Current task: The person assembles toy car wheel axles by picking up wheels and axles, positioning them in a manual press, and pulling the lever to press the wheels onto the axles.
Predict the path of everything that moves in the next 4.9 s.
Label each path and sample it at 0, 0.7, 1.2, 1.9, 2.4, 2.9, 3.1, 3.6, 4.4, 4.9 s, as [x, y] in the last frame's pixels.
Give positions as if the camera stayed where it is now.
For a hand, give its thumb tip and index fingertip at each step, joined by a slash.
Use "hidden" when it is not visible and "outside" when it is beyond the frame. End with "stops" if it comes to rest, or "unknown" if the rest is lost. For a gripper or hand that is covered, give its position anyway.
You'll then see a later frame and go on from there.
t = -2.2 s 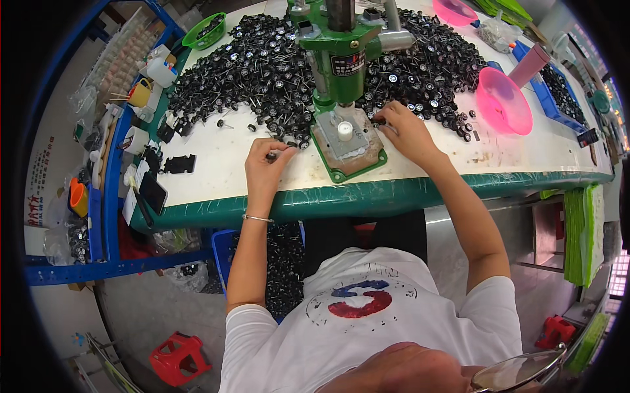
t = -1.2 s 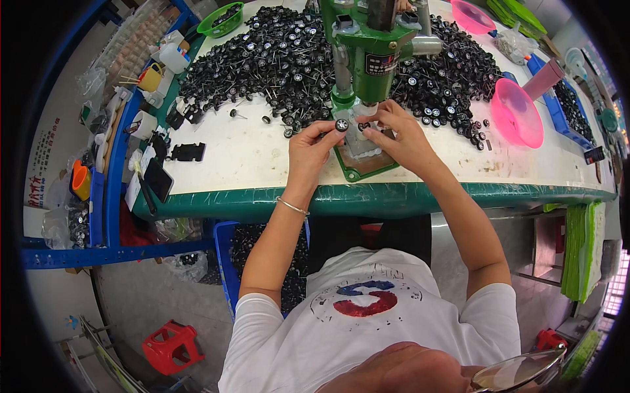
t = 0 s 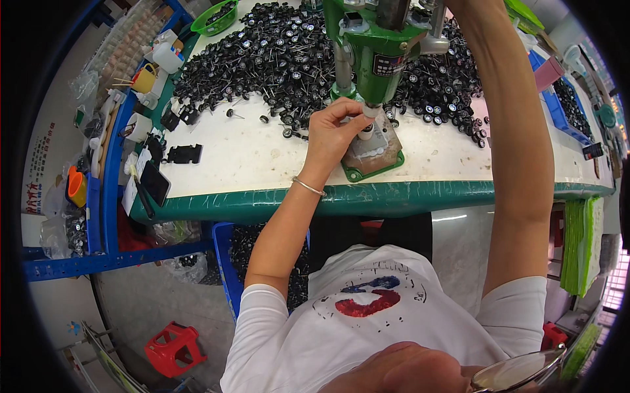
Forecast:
metal press lever: [439, 18] [463, 35] outside [431, 14] [431, 14] [431, 14] [431, 14] [431, 14] [435, 16] [461, 33]
axle with black wheel: [368, 116] [367, 117] [353, 106] [252, 135] [280, 141] [282, 140] [290, 126] [322, 131] [342, 117] [347, 120]
black toy wheel: [367, 129] [367, 129] [362, 122] [270, 148] [278, 155] [287, 164] [303, 152] [343, 149] hidden hidden
axle with black wheel: hidden hidden hidden hidden [300, 151] [303, 142] [314, 121] [345, 117] [366, 112] [368, 117]
black toy wheel: hidden hidden hidden hidden [431, 118] [427, 115] [416, 108] [366, 124] stops
left hand: [370, 119]/[370, 113] [370, 123]/[369, 116] [351, 112]/[353, 113] [267, 122]/[273, 128] [305, 145]/[288, 157] [301, 154]/[296, 151] [314, 130]/[310, 126] [348, 125]/[350, 119] [368, 117]/[367, 111] [367, 121]/[365, 113]

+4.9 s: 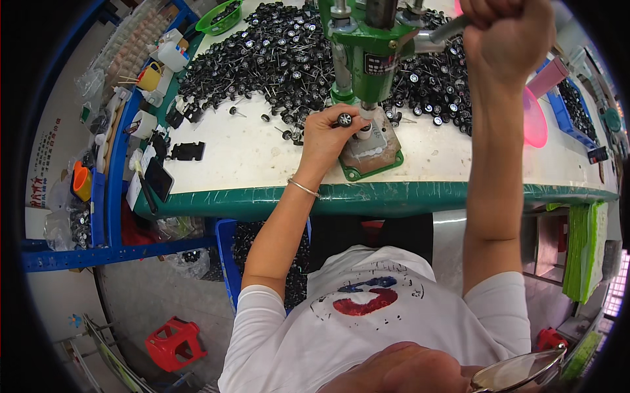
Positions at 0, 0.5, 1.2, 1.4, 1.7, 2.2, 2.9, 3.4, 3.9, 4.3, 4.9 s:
metal press lever: [448, 29] outside [424, 13] [424, 13] [424, 13] [424, 13] [424, 13] [429, 18] [440, 21] [443, 28] [428, 10]
axle with black wheel: hidden hidden hidden hidden [284, 130] [304, 135] [364, 113] [364, 114] [362, 115] [365, 111] [289, 143]
black toy wheel: hidden hidden hidden [436, 122] [434, 115] [364, 125] [364, 126] [364, 128] [362, 128] [364, 127] [312, 144]
left hand: [364, 122]/[363, 113] [362, 116]/[361, 112] [228, 223]/[224, 212] [266, 157]/[263, 143] [289, 135]/[287, 127] [306, 139]/[307, 128] [365, 120]/[366, 113] [366, 120]/[367, 112] [362, 122]/[362, 116] [366, 122]/[364, 107] [301, 145]/[300, 136]

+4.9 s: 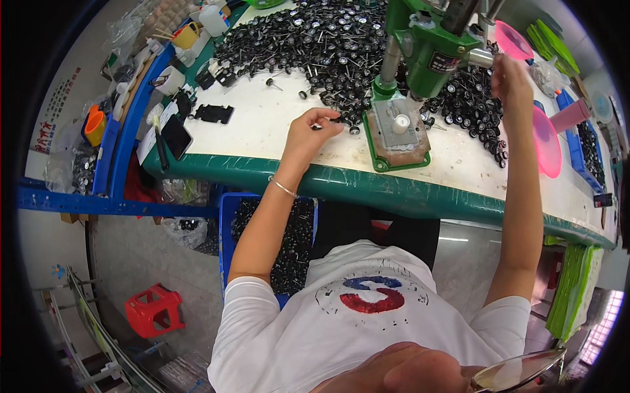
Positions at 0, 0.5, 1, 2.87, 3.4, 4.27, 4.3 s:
metal press lever: [487, 24] [487, 24] [487, 24] [498, 46] [489, 36] [477, 28] [477, 28]
black toy wheel: [346, 127] [303, 134] [316, 125] hidden hidden hidden hidden
axle with black wheel: hidden [325, 93] [327, 82] [405, 109] [402, 108] [310, 119] [309, 117]
black toy wheel: hidden [447, 119] [450, 110] [403, 122] [398, 122] hidden hidden
left hand: [333, 128]/[333, 119] [321, 104]/[318, 99] [333, 91]/[332, 83] [404, 118]/[405, 112] [402, 115]/[403, 99] [321, 119]/[322, 110] [321, 119]/[321, 110]
right hand: [502, 58]/[492, 62] [451, 130]/[453, 121] [447, 116]/[447, 110] unknown

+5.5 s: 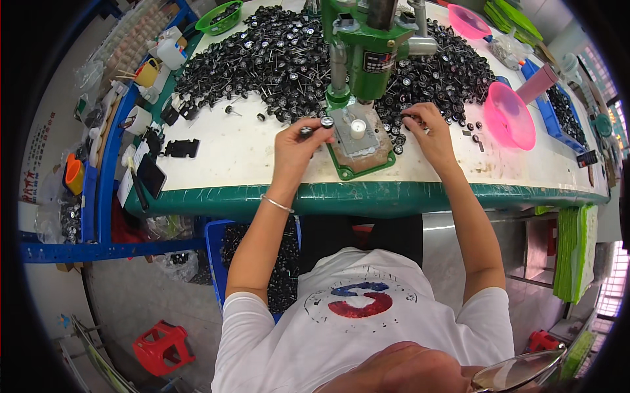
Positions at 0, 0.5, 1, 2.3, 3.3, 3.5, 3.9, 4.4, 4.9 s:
metal press lever: [420, 18] [420, 18] [420, 18] [418, 10] [438, 30] [427, 20] [419, 3] [415, 12] [415, 12]
axle with black wheel: [306, 131] [328, 126] [335, 125] [336, 114] [336, 119] [334, 120] [275, 128] [252, 132] [263, 122]
axle with black wheel: [327, 122] [350, 117] [357, 118] [360, 110] [360, 117] [360, 113] [290, 109] [261, 123] [268, 119]
black toy wheel: [405, 116] [359, 126] [358, 129] [358, 126] [360, 128] [358, 128] hidden hidden hidden
black toy wheel: hidden [442, 138] [442, 138] [442, 138] [442, 138] [442, 138] [442, 138] [442, 138] [422, 125]
left hand: [327, 129]/[327, 125] [349, 127]/[349, 120] [353, 126]/[352, 120] [360, 119]/[359, 114] [359, 123]/[357, 119] [359, 118]/[357, 114] [301, 120]/[298, 113] [272, 125]/[271, 117] [278, 119]/[272, 116]
right hand: [406, 122]/[404, 114] [363, 122]/[361, 120] [364, 125]/[360, 118] outside [536, 5]/[522, 27] unknown

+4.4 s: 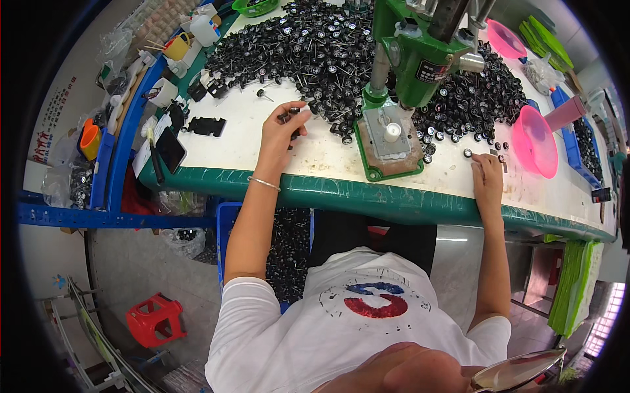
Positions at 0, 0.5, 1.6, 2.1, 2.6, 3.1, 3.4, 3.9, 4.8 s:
metal press lever: [476, 26] [476, 26] [476, 26] [476, 26] [485, 33] [495, 46] [505, 59] [476, 18] [474, 35]
axle with black wheel: [283, 118] [296, 110] [351, 132] [363, 130] [372, 118] [366, 120] [370, 123] [343, 115] [275, 103]
axle with black wheel: [294, 111] [301, 108] [365, 128] [376, 127] [387, 114] [380, 117] [384, 119] [352, 108] [281, 99]
axle with black wheel: [305, 107] [313, 103] [384, 115] [397, 118] [403, 115] [395, 118] [399, 119] [362, 104] [285, 93]
black toy wheel: [468, 153] [455, 138] [393, 128] [395, 132] [399, 130] [392, 131] [396, 133] hidden hidden
left hand: [306, 115]/[305, 107] [311, 109]/[306, 105] [384, 130]/[382, 123] [392, 129]/[390, 122] [402, 122]/[398, 117] [397, 126]/[395, 116] [398, 127]/[395, 118] [367, 111]/[368, 108] [299, 99]/[294, 100]
right hand: [475, 166]/[476, 156] [455, 146]/[457, 137] [395, 121]/[395, 117] [434, 95]/[423, 93] unknown

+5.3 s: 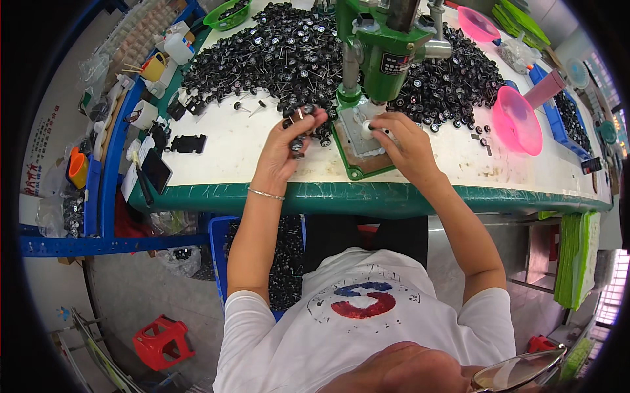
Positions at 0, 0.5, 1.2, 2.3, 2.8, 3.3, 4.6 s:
metal press lever: [438, 20] [438, 20] [434, 16] [456, 39] [440, 3] [438, 23] [438, 23]
axle with black wheel: [288, 123] [332, 129] [342, 117] [342, 121] [323, 125] hidden hidden
axle with black wheel: [298, 115] [341, 122] [350, 110] [352, 114] [331, 118] hidden hidden
axle with black wheel: [307, 110] [351, 117] [357, 104] [359, 105] [340, 112] hidden hidden
axle with black wheel: [319, 112] [366, 120] [372, 110] [372, 115] [352, 114] hidden hidden
black toy wheel: [372, 127] [369, 130] [368, 128] [369, 129] [351, 134] hidden hidden
left hand: [307, 116]/[312, 112] [362, 128]/[361, 124] [373, 119]/[369, 115] [372, 122]/[370, 117] [354, 130]/[348, 130] [233, 247]/[227, 231] [319, 141]/[317, 126]
right hand: [378, 133]/[377, 123] [379, 127]/[380, 110] outside [537, 11]/[523, 32] outside [443, 99]/[437, 98] [374, 129]/[378, 129]

